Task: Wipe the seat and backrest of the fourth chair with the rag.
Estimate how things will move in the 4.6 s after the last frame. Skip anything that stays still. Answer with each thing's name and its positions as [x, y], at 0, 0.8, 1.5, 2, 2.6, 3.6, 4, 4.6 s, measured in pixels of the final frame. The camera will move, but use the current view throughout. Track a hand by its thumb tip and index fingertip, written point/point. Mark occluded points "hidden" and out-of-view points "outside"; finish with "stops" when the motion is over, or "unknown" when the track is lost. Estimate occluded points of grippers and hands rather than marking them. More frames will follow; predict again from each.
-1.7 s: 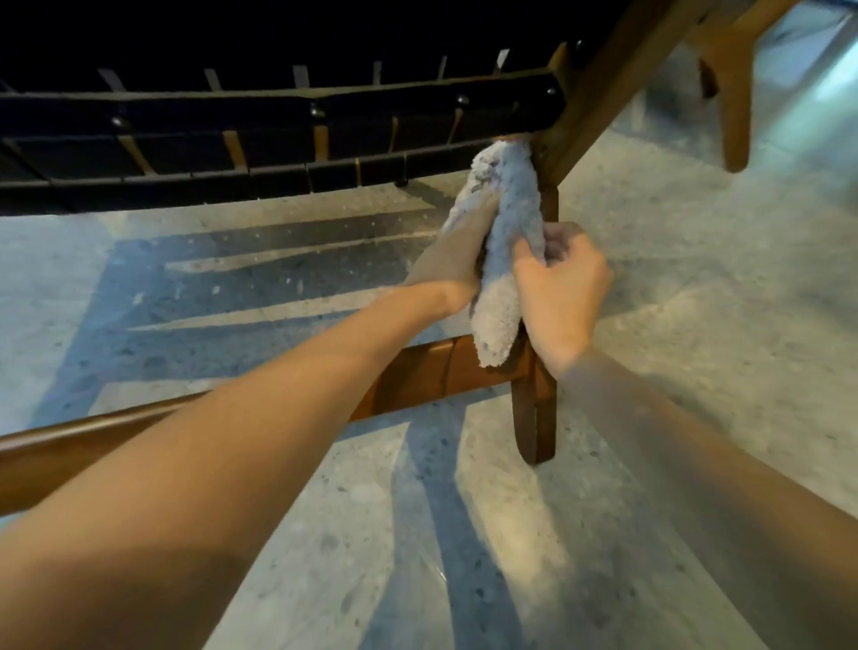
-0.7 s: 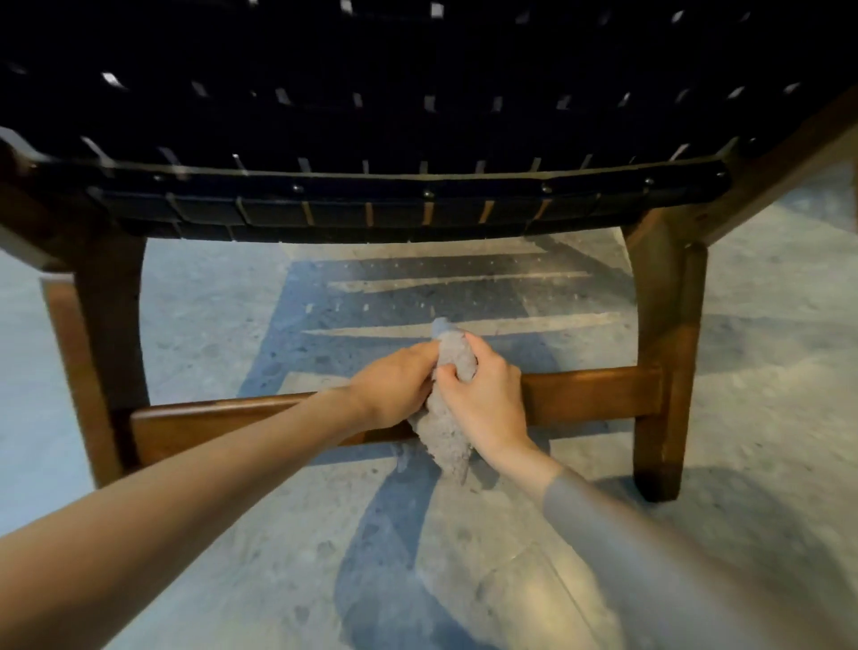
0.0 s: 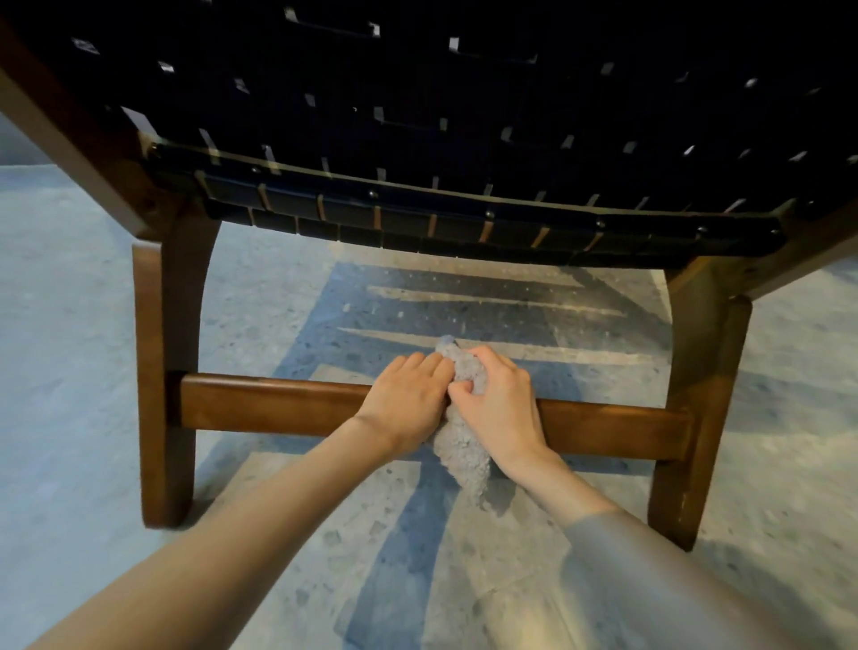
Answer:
grey fluffy rag: [460, 415] [237, 388] outside hidden hidden outside outside outside
left hand: [457, 380]/[456, 374] [195, 384]/[216, 346] unknown
right hand: [462, 381]/[459, 363] [241, 377]/[224, 333] unknown

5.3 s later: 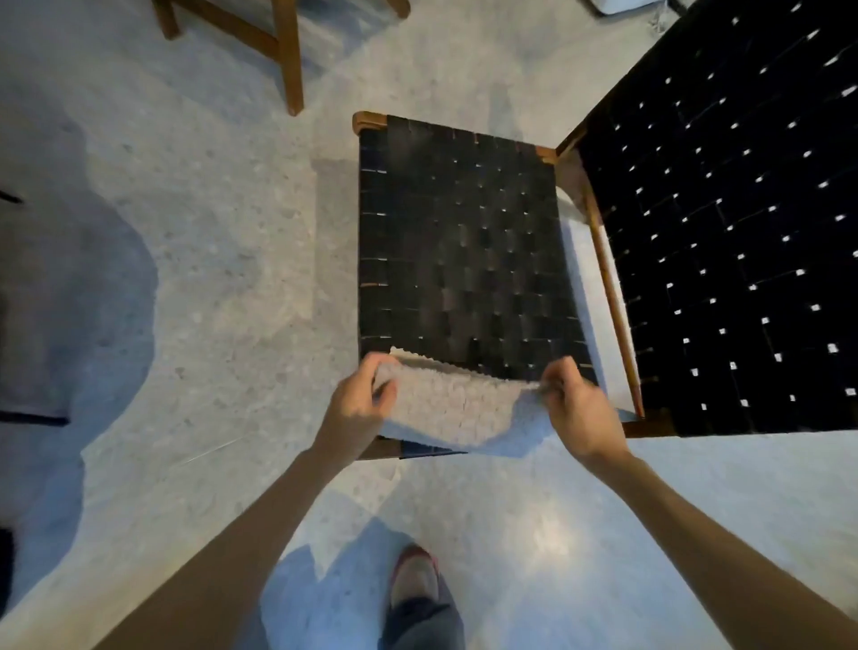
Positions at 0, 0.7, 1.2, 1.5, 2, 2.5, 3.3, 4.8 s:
grey fluffy rag: [464, 406] [462, 406] [504, 425] [641, 469] outside outside [808, 447] [616, 471]
left hand: [398, 377]/[398, 362] [464, 411]/[461, 384] [512, 438]/[516, 424] [642, 441]/[642, 431] [818, 468]/[828, 440] outside [677, 425]/[719, 407] [584, 433]/[580, 404]
right hand: [545, 380]/[544, 374] [483, 445]/[480, 403] [552, 439]/[538, 418] [674, 468]/[664, 449] outside outside [783, 429]/outside [613, 475]/[619, 449]

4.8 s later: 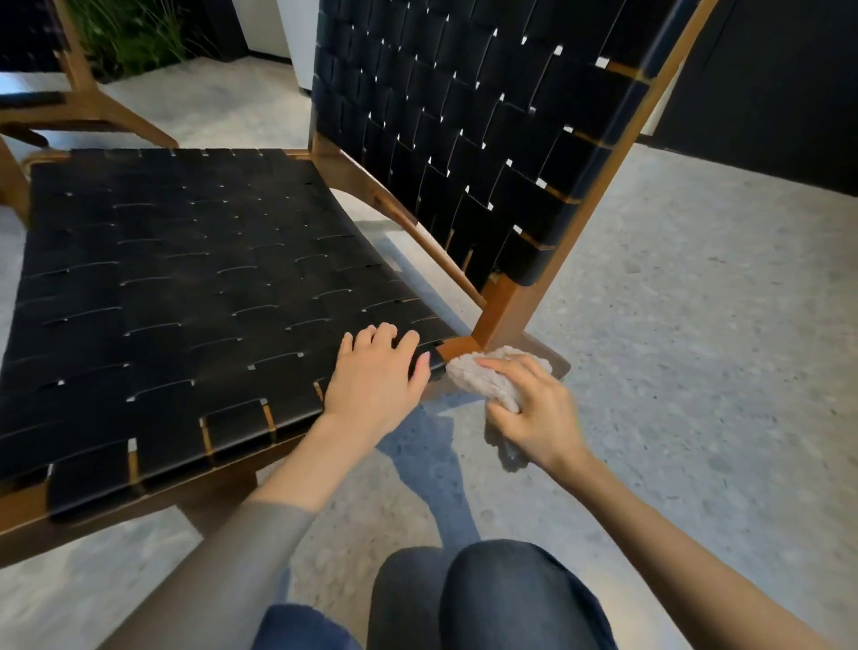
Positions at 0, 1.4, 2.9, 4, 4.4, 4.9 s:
grey fluffy rag: [493, 386] [529, 363] [354, 419] [102, 524] [276, 453] [209, 543]
left hand: [422, 354]/[409, 330] [481, 360]/[473, 325] [227, 482]/[186, 444] [74, 624]/outside [215, 548]/[140, 529] [198, 604]/[177, 569]
right hand: [492, 394]/[480, 356] [514, 381]/[541, 327] [339, 458]/[322, 410] [134, 549]/[29, 544] [298, 479]/[259, 449] [224, 575]/[192, 515]

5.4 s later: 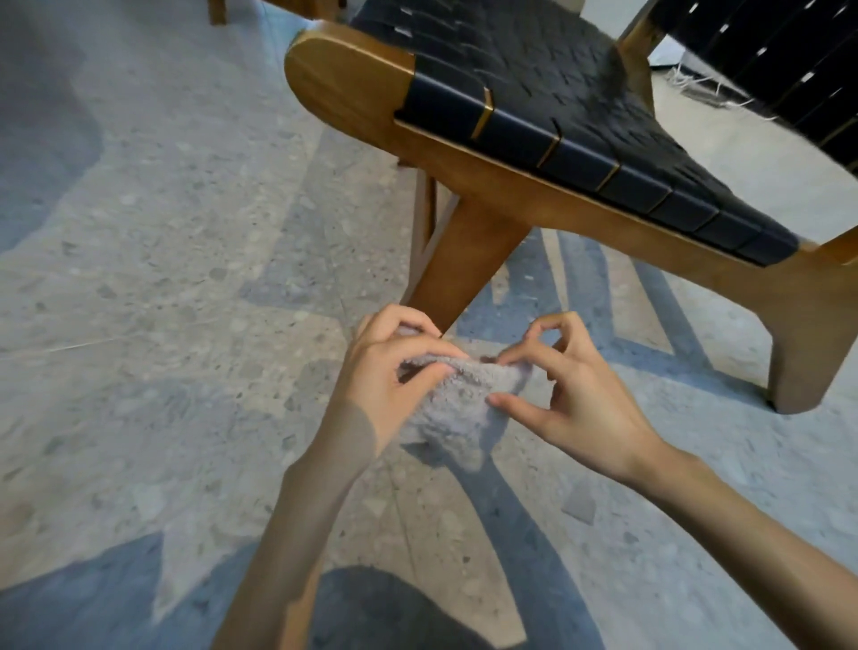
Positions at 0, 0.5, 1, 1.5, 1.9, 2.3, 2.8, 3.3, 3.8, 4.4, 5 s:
grey fluffy rag: [460, 402] [472, 380] [484, 256] [478, 244] [436, 307] [393, 362] [456, 281] [458, 277] [701, 307] [817, 336] [818, 384]
left hand: [445, 361]/[461, 350] [382, 296]/[386, 290] [468, 242]/[410, 191] [456, 248]/[424, 198] [423, 319]/[390, 278] [392, 372]/[375, 339] [436, 288]/[411, 242] [454, 285]/[418, 248] [685, 303]/[654, 260] [789, 339]/[756, 316] [801, 385]/[794, 370]
right hand: [488, 398]/[490, 363] [507, 371]/[508, 357] [539, 247]/[550, 246] [492, 240]/[489, 245] [446, 306]/[479, 269] [404, 369]/[417, 338] [461, 288]/[473, 256] [500, 281]/[489, 287] [736, 329]/[744, 304] outside outside

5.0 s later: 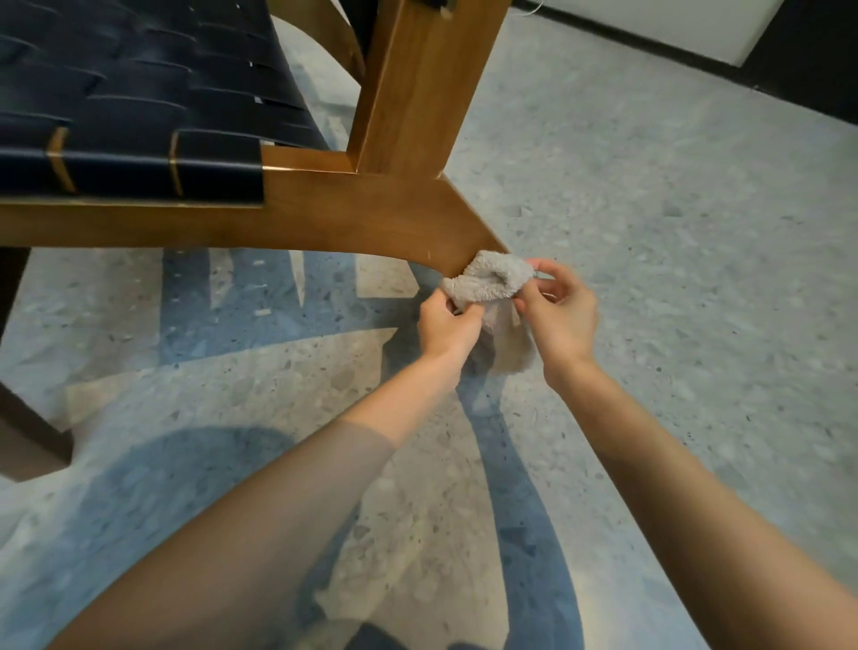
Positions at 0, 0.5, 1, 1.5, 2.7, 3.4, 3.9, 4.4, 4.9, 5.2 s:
grey fluffy rag: [493, 295] [344, 284] [211, 346] outside hidden hidden hidden hidden outside outside
left hand: [486, 300]/[478, 286] [335, 278]/[327, 267] [223, 358]/[184, 334] outside unknown
right hand: [517, 270]/[520, 260] [374, 240]/[360, 217] [236, 311]/[228, 301] outside unknown

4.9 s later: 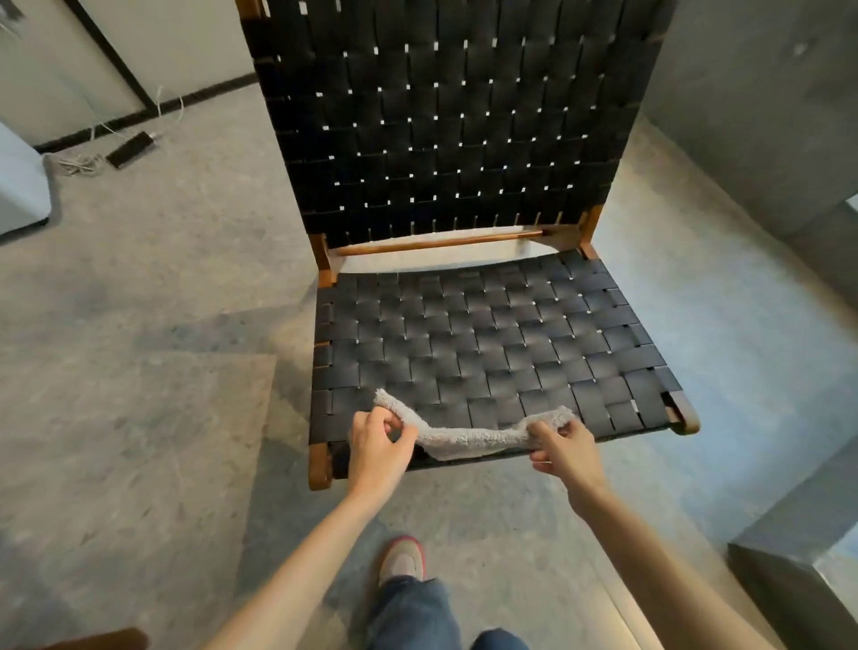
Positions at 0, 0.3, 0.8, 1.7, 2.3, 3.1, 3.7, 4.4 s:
grey fluffy rag: [472, 436] [451, 430] [468, 430] [624, 429] [605, 440] [420, 496] [351, 479] [348, 469]
left hand: [406, 423]/[398, 430] [421, 404]/[420, 398] [455, 401]/[451, 403] [573, 449]/[581, 411] [550, 458]/[566, 423] [421, 521]/[399, 483] [300, 495]/[299, 494] [330, 483]/[295, 469]
right hand: [530, 425]/[534, 426] [468, 415]/[474, 403] [490, 415]/[489, 406] [670, 401]/[679, 391] [608, 433]/[610, 415] [397, 467]/[386, 465] [359, 482]/[351, 455] [366, 491]/[360, 482]

